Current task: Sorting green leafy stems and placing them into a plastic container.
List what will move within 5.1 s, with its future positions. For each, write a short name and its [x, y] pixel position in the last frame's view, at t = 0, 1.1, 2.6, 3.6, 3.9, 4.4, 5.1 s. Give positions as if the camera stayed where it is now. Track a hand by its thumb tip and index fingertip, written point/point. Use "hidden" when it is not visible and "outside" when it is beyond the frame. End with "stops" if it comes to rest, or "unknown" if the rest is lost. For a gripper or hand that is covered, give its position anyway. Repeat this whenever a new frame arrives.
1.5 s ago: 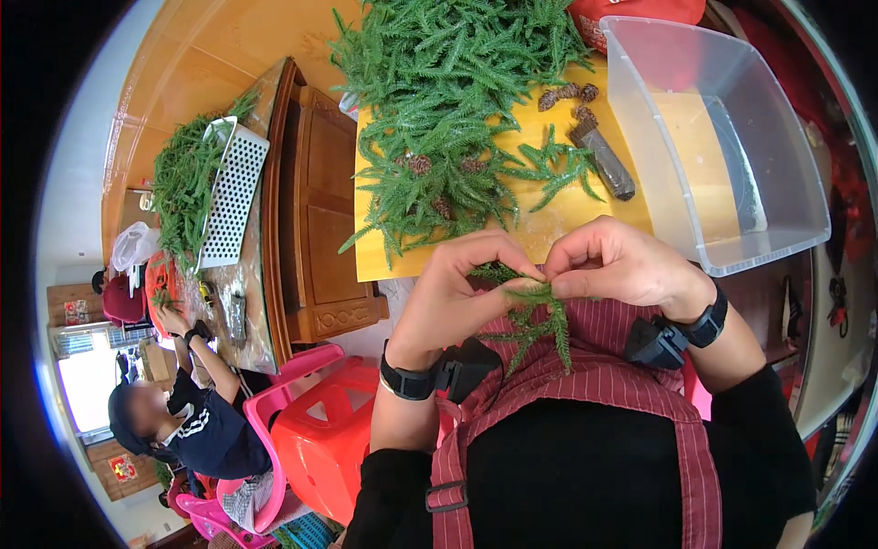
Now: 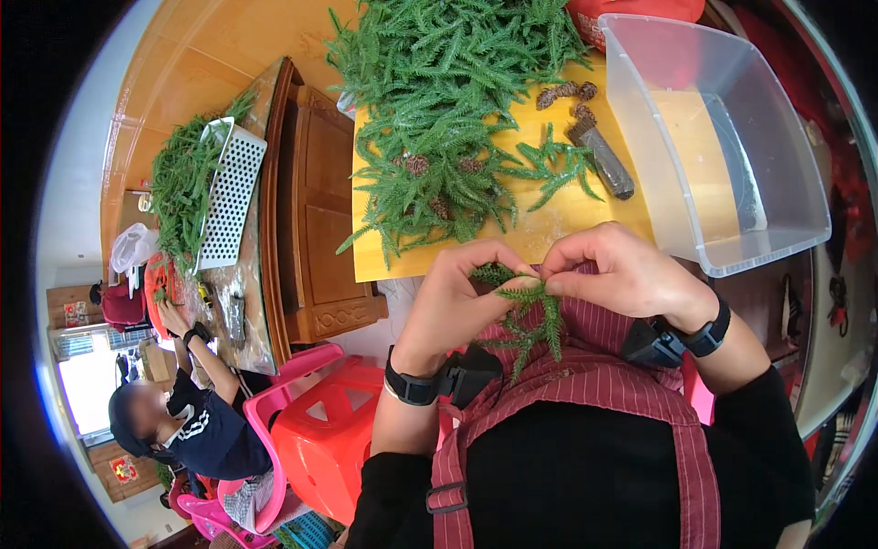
green artificial pine sprig ring: [528, 307] [534, 270] [508, 248] [528, 223] [529, 196] [518, 176] [518, 176]
left hand: [535, 286]/[527, 281] [520, 245]/[517, 238] [487, 239]/[481, 224] [528, 230]/[517, 216] [542, 221]/[525, 179] [532, 225]/[534, 194] [525, 228]/[530, 208]
right hand: [553, 290]/[551, 284] [560, 241]/[542, 244] [582, 203]/[573, 176] [573, 113]/[574, 111] [566, 80]/[568, 83] [553, 99]/[560, 94] [555, 101]/[552, 88]

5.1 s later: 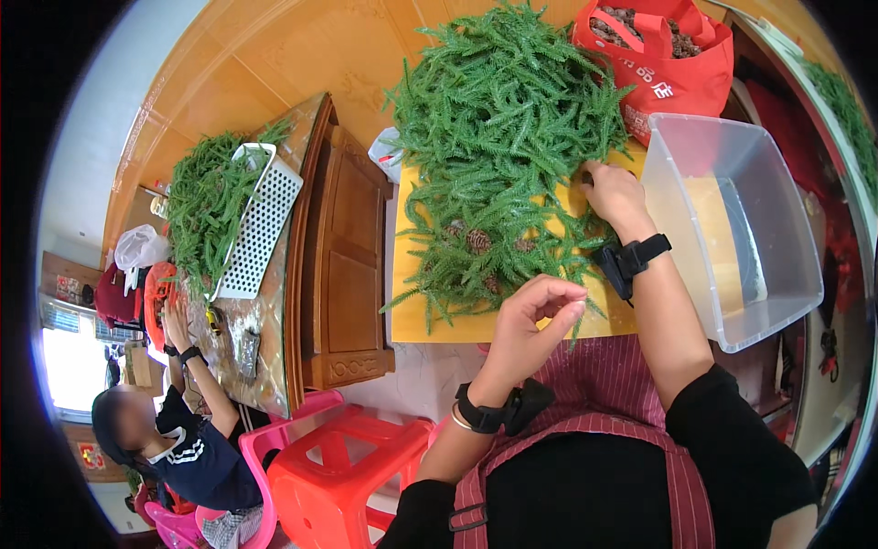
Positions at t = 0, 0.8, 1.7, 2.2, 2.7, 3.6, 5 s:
small brown pine cone: [587, 177] [567, 278] [576, 278] [590, 287] [590, 294] [587, 304] [589, 309]
thin dark wire: hidden hidden [658, 251] [625, 260] [615, 273] [602, 290] [595, 297]
left hand: [573, 309]/[579, 291] [577, 283]/[569, 240] [574, 291]/[558, 249] [592, 306]/[574, 264] [559, 296]/[573, 264] [559, 304]/[584, 271] [572, 308]/[588, 263]
right hand: [593, 185]/[590, 172] [619, 283]/[599, 265] [662, 257]/[656, 243] [625, 264]/[624, 254] [619, 274]/[617, 267] [609, 289]/[610, 284] [603, 296]/[602, 293]

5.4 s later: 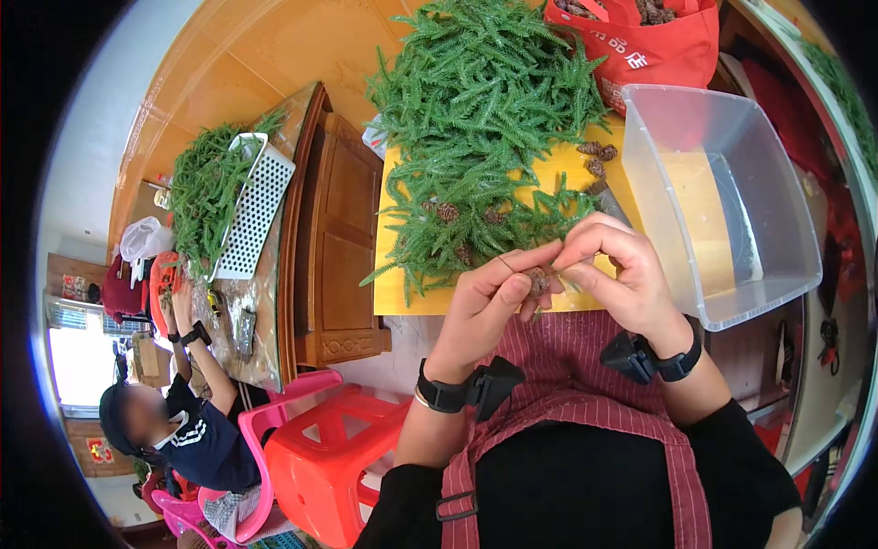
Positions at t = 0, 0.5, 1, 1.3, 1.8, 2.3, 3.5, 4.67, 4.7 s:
small brown pine cone: [536, 281] [545, 282] [549, 313] [556, 322] [564, 326] [545, 297] [547, 303] [555, 307] [556, 306]
thin dark wire: [549, 272] [551, 272] [565, 302] [558, 301] [549, 305] [548, 287] [548, 289] [564, 288] [564, 288]
left hand: [529, 280]/[553, 243] [536, 275]/[557, 239] [541, 303]/[568, 304] [547, 313]/[572, 319] [561, 318]/[584, 320] [531, 288]/[562, 280] [533, 297]/[561, 282] [555, 311]/[569, 308] [555, 311]/[569, 307]
right hand: [568, 271]/[567, 265] [568, 270]/[574, 266] [577, 299]/[577, 277] [544, 279]/[531, 285] [544, 275]/[539, 282] [580, 291]/[577, 285] [571, 288]/[575, 284] [564, 296]/[574, 288] [564, 295]/[573, 287]

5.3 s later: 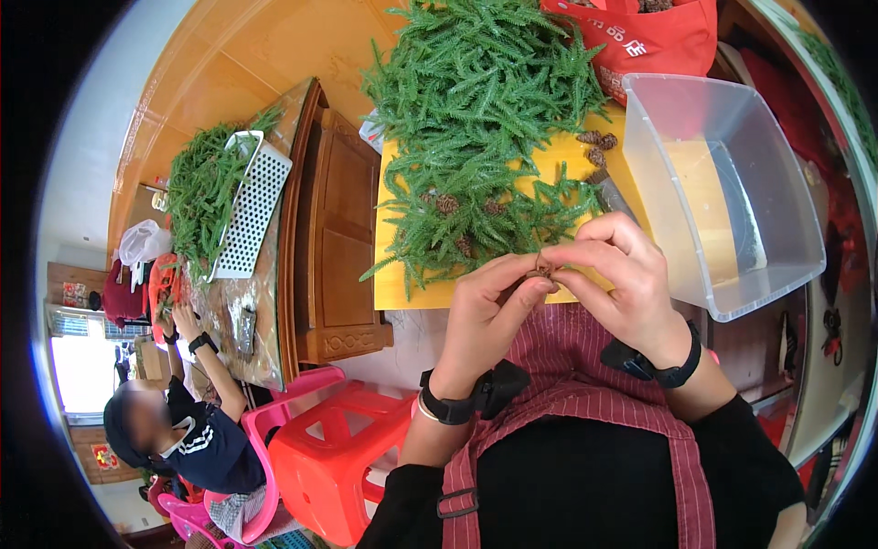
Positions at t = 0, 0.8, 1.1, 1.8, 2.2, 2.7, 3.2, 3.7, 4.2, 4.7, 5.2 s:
small brown pine cone: [540, 276] [551, 286] [555, 289] [549, 282] [553, 285] [555, 290] stops
thin dark wire: [539, 259] [570, 259] [570, 269] [573, 270] [570, 269] [570, 269] [578, 275] [561, 275] [560, 268] stops
left hand: [545, 281]/[552, 261] [558, 284]/[571, 272] [560, 289]/[574, 278] [562, 290]/[556, 262] [561, 291]/[549, 266] [549, 294]/[550, 272] [549, 294]/[551, 275] [561, 301]/[554, 274] [564, 301]/[550, 272] [573, 307]/[557, 275] [571, 303]/[556, 277]
right hand: [565, 273]/[562, 254] [593, 226]/[578, 212] [583, 254]/[566, 246] [569, 262]/[577, 258] [571, 261]/[581, 253] [578, 263]/[584, 253] [578, 286]/[570, 277] [570, 280]/[576, 272] [570, 288]/[572, 278] [572, 294]/[573, 287] [575, 292]/[576, 285]

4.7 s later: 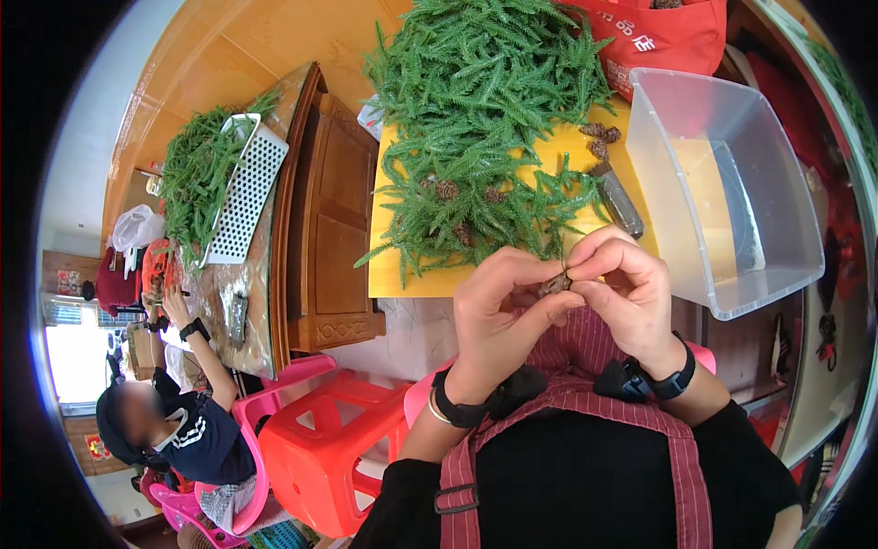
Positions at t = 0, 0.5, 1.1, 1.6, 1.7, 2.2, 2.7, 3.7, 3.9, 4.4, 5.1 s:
small brown pine cone: [554, 284] [555, 285] [554, 301] [548, 326] [547, 328] [541, 332] [536, 307] [555, 282] [556, 282] [557, 265] [611, 225]
thin dark wire: [564, 258] [563, 256] [566, 275] hidden hidden hidden [555, 284] [563, 263] [565, 262] [567, 246] [619, 216]
left hand: [574, 299]/[559, 265] [572, 295]/[558, 267] [556, 308]/[551, 288] [547, 337]/[545, 315] [545, 341]/[544, 317] [552, 353]/[545, 322] [562, 315]/[541, 297] [558, 294]/[544, 255] [556, 298]/[559, 256] [560, 275]/[555, 250] [571, 277]/[547, 235]
right hand: [574, 285]/[576, 278] [577, 283]/[579, 276] [578, 300]/[576, 284] [567, 324]/[573, 306] [565, 324]/[573, 310] [568, 330]/[575, 318] [571, 291]/[579, 279] [572, 274]/[575, 266] [575, 274]/[579, 269] [577, 256]/[577, 250] [627, 217]/[619, 210]

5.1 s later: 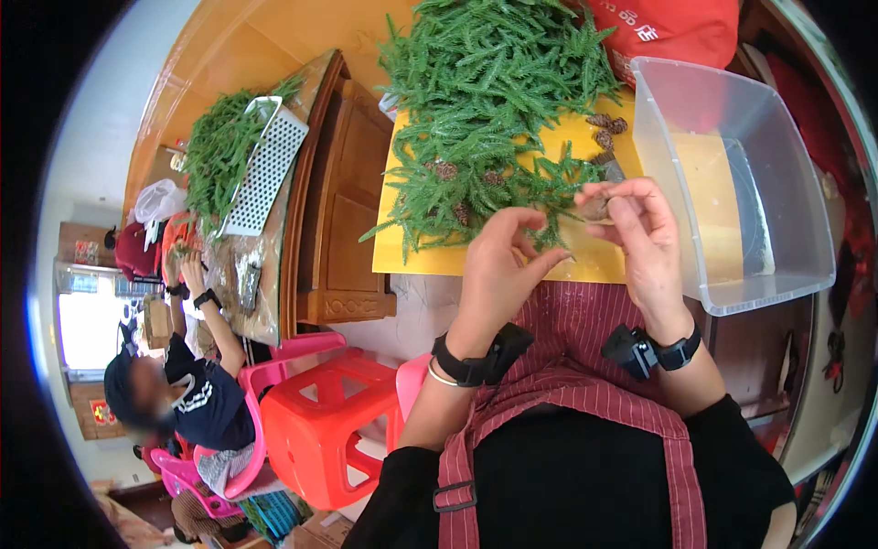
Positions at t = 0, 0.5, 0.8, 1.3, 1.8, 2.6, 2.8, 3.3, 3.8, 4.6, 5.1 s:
green artificial pine sprig ring: [543, 209] [538, 210] [540, 217] [547, 222] [558, 237] [554, 256] [553, 256] [557, 255] [544, 248] [547, 249] [552, 253]
small brown pine cone: [595, 209] [613, 210] [608, 221] [582, 247] [609, 246] [593, 255] [590, 254] [594, 251] [600, 255] [571, 264] [568, 261]
thin dark wire: [604, 200] [593, 211] [588, 216] [578, 226] [599, 223] [579, 239] [578, 239] hidden hidden hidden hidden
left hand: [560, 262]/[537, 220] [550, 249]/[538, 224] [545, 245]/[542, 222] [551, 268]/[552, 248] [549, 247]/[529, 197] [535, 250]/[532, 231] [537, 252]/[531, 236] [544, 266]/[535, 255] [525, 243]/[514, 230] [529, 244]/[526, 230] [541, 253]/[536, 239]
right hand: [612, 201]/[604, 194] [610, 212]/[611, 190] [615, 204]/[596, 190] [594, 234]/[565, 228] [628, 218]/[595, 238] [600, 236]/[578, 251] [599, 237]/[577, 252] [597, 238]/[580, 247] [601, 250]/[588, 248] [568, 273]/[562, 251] [558, 271]/[570, 247]

